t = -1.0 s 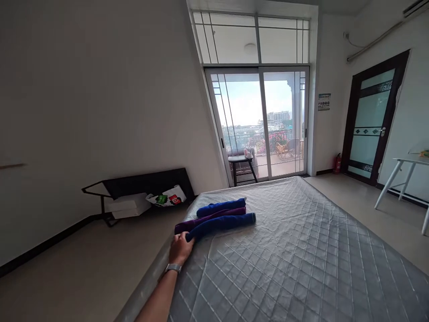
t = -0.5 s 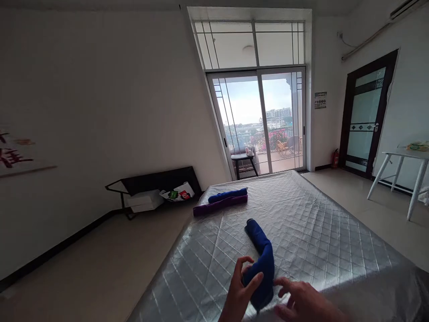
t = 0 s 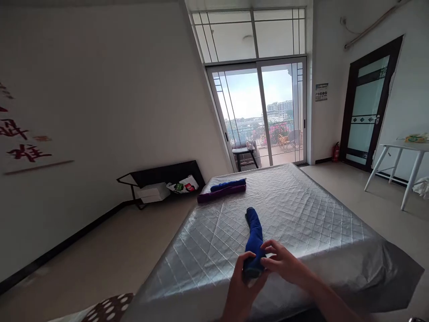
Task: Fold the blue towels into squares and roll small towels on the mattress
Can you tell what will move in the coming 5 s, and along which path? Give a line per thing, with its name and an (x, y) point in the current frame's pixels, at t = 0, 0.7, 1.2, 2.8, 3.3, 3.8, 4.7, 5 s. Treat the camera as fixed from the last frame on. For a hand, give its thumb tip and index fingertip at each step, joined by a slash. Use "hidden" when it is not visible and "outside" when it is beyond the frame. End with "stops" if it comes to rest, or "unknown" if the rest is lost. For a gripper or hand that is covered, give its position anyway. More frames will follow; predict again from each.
blue towel with green trim: (255, 241) (262, 248) (261, 247) hidden (245, 232) (243, 199) (253, 228) (254, 228)
left hand: (265, 268)/(254, 255) (270, 263)/(268, 267) (268, 265)/(266, 250) unknown

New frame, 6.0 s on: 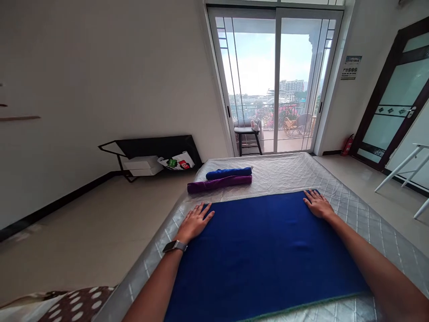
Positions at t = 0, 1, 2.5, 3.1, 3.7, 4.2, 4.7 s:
left hand: (211, 213)/(209, 203) (223, 213)/(220, 202) stops
right hand: (303, 198)/(303, 190) (273, 202)/(275, 194) (322, 194)/(324, 187) (272, 218)/(276, 205) (278, 213)/(280, 200) (254, 227)/(260, 212) (320, 210)/(324, 203)

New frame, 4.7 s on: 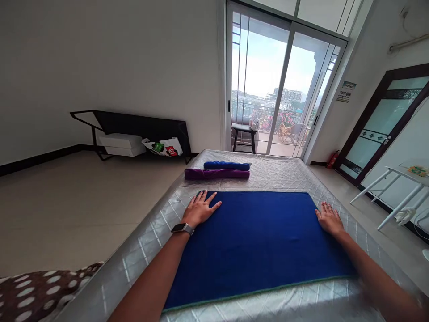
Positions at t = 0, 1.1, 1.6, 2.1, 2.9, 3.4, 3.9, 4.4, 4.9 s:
right hand: (309, 211)/(312, 205) (302, 219)/(303, 214) (245, 207)/(248, 195) (297, 196)/(300, 193) (261, 207)/(262, 197) (302, 196)/(303, 191) (247, 201)/(248, 192) (293, 200)/(296, 195) (277, 201)/(278, 192)

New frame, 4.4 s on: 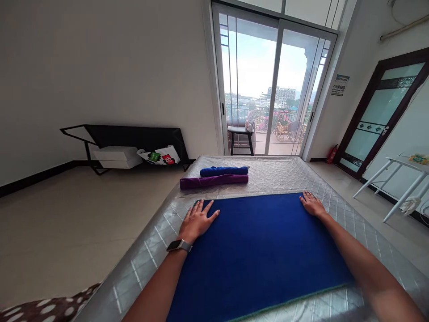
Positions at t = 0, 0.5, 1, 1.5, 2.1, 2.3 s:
right hand: (296, 201)/(298, 195) (279, 204)/(279, 194) (297, 208)/(298, 199) (317, 206)/(316, 199) stops

